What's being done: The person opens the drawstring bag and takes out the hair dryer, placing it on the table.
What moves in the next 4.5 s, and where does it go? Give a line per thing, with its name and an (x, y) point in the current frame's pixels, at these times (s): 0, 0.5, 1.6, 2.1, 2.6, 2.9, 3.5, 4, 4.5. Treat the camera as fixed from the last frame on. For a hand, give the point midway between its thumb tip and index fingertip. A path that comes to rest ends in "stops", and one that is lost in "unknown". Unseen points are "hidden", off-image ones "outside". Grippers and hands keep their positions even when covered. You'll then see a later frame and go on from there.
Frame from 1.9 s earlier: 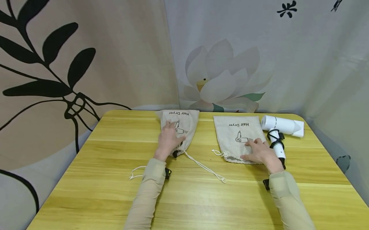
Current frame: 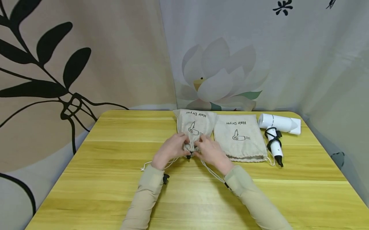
right hand: (191, 150) (193, 149) (198, 147) (199, 148) (200, 146) (198, 147) (202, 146) (203, 147) (205, 147)

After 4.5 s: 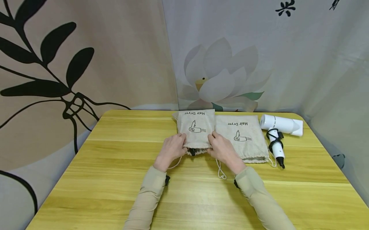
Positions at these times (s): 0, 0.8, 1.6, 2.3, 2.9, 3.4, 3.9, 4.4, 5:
left hand: (180, 147) (177, 147) (171, 146) (170, 146) (172, 146) (176, 144) (186, 140) (181, 141) (173, 139)
right hand: (206, 147) (209, 147) (214, 147) (214, 146) (212, 148) (191, 145) (192, 129) (187, 132) (204, 129)

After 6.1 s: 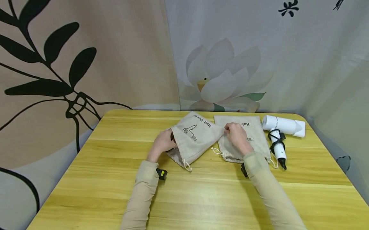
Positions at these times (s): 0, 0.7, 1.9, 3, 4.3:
pink hair dryer with black cord: (172, 137) (171, 142) (168, 143) stops
left hand: (173, 139) (171, 143) (164, 145) stops
right hand: (221, 130) (224, 132) (226, 134) (215, 131) (209, 141)

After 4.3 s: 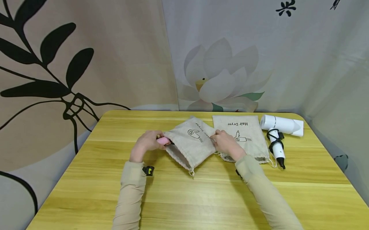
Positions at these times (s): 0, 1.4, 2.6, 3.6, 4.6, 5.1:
pink hair dryer with black cord: (164, 141) (161, 144) (169, 143) (171, 146) (172, 149) (172, 149)
left hand: (162, 144) (153, 145) (161, 143) (156, 146) (152, 147) (153, 147)
right hand: (208, 141) (207, 140) (198, 135) stops

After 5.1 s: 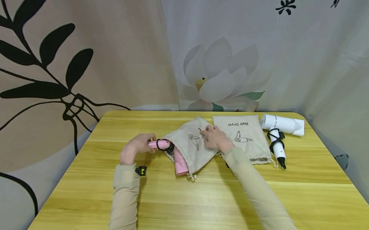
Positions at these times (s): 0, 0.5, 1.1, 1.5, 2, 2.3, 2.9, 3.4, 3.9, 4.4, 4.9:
left hand: (153, 147) (153, 146) (156, 141) (156, 143) (154, 145) (153, 147) (151, 150) (150, 153) (147, 154) (145, 156) (140, 157)

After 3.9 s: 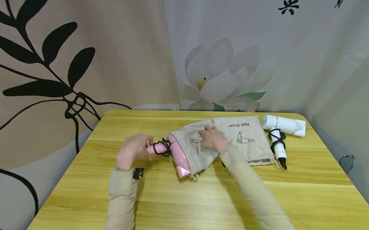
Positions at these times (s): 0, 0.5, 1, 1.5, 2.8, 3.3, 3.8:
beige drawstring hair dryer bag: (195, 145) (195, 145) (195, 143) (195, 143) (198, 139) (193, 140) (188, 142)
pink hair dryer with black cord: (172, 151) (171, 151) (166, 150) (162, 147) (151, 135) (145, 131) (145, 127)
left hand: (148, 154) (146, 155) (141, 155) (137, 154) (129, 148) (126, 147) (130, 143)
right hand: (196, 136) (196, 136) (197, 135) (198, 136) (193, 146) stops

